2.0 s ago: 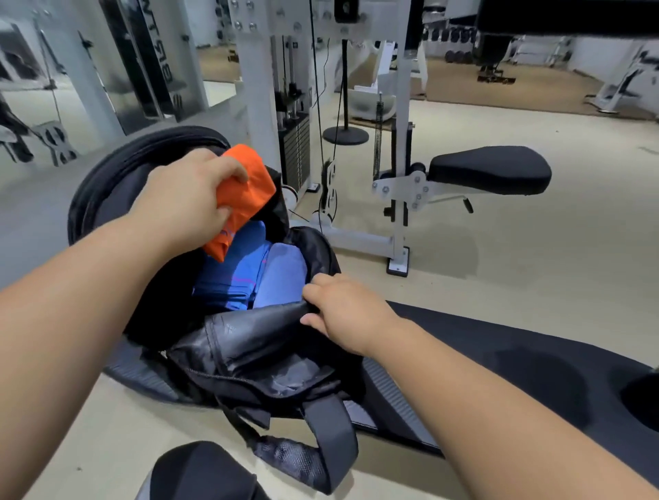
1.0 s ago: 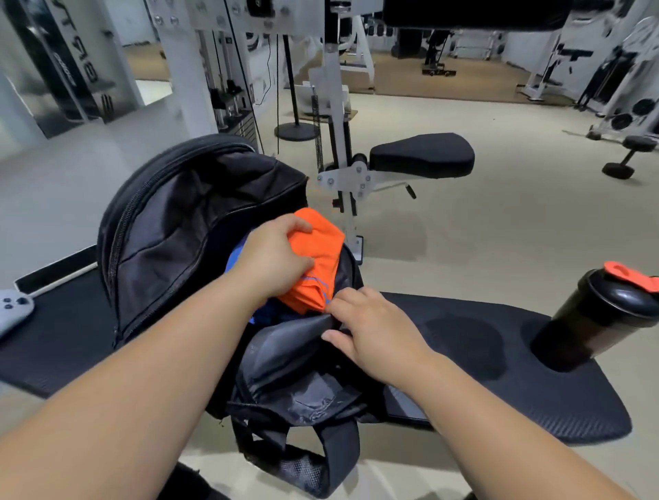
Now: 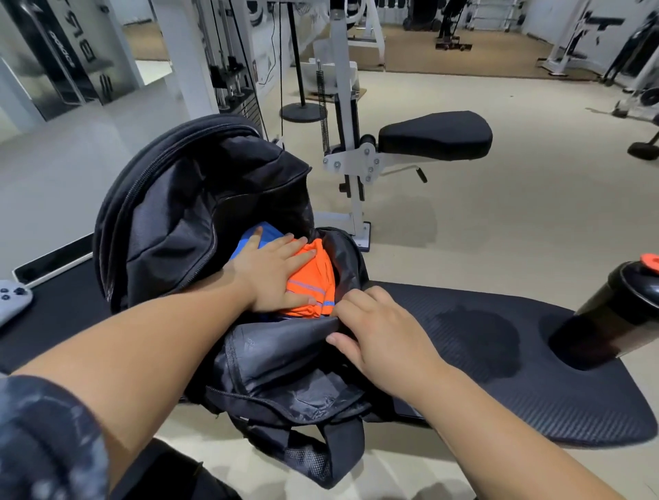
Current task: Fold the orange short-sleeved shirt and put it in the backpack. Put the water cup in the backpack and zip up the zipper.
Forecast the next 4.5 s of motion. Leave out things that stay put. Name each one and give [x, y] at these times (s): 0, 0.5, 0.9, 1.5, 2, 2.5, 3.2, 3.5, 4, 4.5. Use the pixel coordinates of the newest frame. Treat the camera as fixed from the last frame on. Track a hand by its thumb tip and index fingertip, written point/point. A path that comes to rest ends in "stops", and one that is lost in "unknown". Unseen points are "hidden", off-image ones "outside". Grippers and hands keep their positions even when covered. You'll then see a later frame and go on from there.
orange folded shirt: [311, 278] [346, 296] stops
black backpack: [235, 283] [237, 281] [253, 284] [289, 272] [261, 257] [261, 257] [261, 257] [261, 257] [265, 276] [258, 280]
black shaker cup with orange cap: [612, 313] [612, 313] [612, 313] [612, 313] [612, 313] [613, 311] [570, 308] [538, 257] [426, 194] [393, 199]
left hand: [314, 298]/[313, 245] [340, 339]/[319, 308] [301, 324]/[312, 297] [258, 331]/[265, 315] [515, 349]/[516, 302] [643, 339]/outside [630, 345]/outside [594, 290]/[637, 191] [468, 216]/[477, 118] [432, 211]/[404, 117]
right hand: [331, 334]/[340, 319] [344, 290]/[326, 250] [364, 314]/[385, 290] [349, 358]/[357, 331] [541, 333]/[552, 306] [636, 320]/outside [631, 312]/outside [651, 275]/[623, 252] [418, 288]/[418, 281] [447, 273]/[444, 276]

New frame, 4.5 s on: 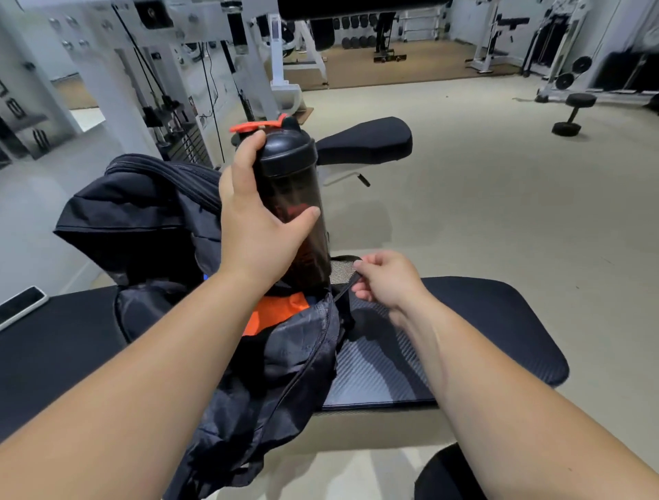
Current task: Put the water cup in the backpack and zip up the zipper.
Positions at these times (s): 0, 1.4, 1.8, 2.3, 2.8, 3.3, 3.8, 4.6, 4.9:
black backpack: [206, 304] [205, 310] [201, 322] [215, 314] [207, 315] [220, 311] [210, 310] [220, 308] [200, 322]
black shaker cup with orange cap: [292, 206] [318, 231] [305, 252] [339, 246] [329, 257] [342, 261] [340, 258] [353, 262] [327, 272]
left hand: [312, 211]/[262, 136] [319, 227]/[303, 163] [314, 252]/[273, 207] [336, 244]/[347, 200] [343, 254]/[326, 214] [336, 273]/[345, 236] [353, 274]/[338, 240] [360, 272]/[364, 239] [283, 235]/[281, 226]
right hand: [360, 264]/[357, 268] [365, 277]/[363, 279] [365, 275]/[363, 277] [368, 277]/[367, 279] [360, 273]/[359, 274] [369, 274]/[367, 273] [367, 270]/[364, 268] [377, 269]/[374, 273] [354, 232]/[362, 217]

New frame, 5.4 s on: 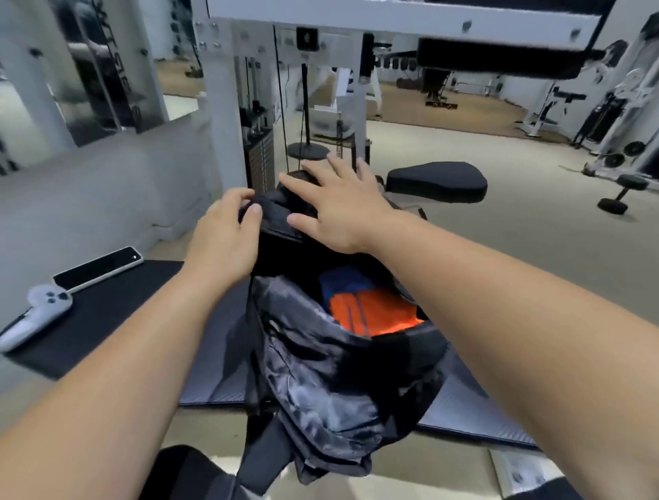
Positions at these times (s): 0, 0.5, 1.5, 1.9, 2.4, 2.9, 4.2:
black backpack: [345, 320] [351, 328] [341, 343] [366, 344] [404, 349] [399, 355] [399, 332]
left hand: [254, 206]/[255, 196] [244, 278]/[265, 273] [257, 285]/[258, 297] [307, 326]/[313, 308] [359, 324]/[364, 319] [342, 330]/[345, 321] [369, 304]/[355, 302]
right hand: [288, 213]/[282, 172] [324, 282]/[356, 281] [244, 310]/[258, 296] [302, 302]/[315, 303] [362, 316]/[398, 334] [380, 330]/[401, 350] [446, 289]/[461, 315]

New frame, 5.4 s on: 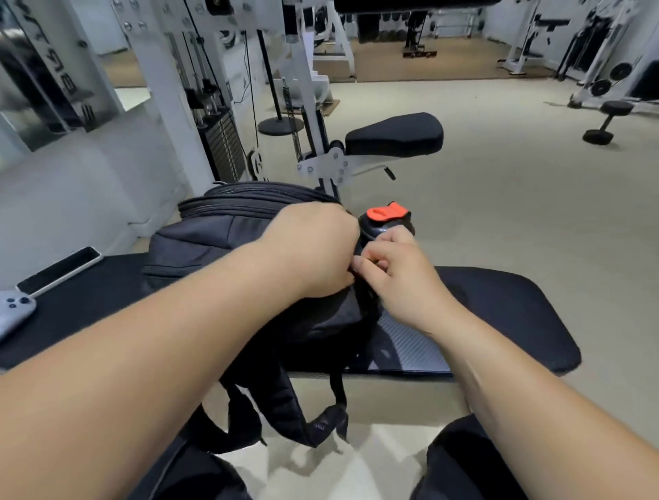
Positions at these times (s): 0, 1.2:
left hand: [358, 267]/[338, 251] [358, 266]/[342, 272]
right hand: [352, 260]/[364, 278] [389, 256]/[394, 275]

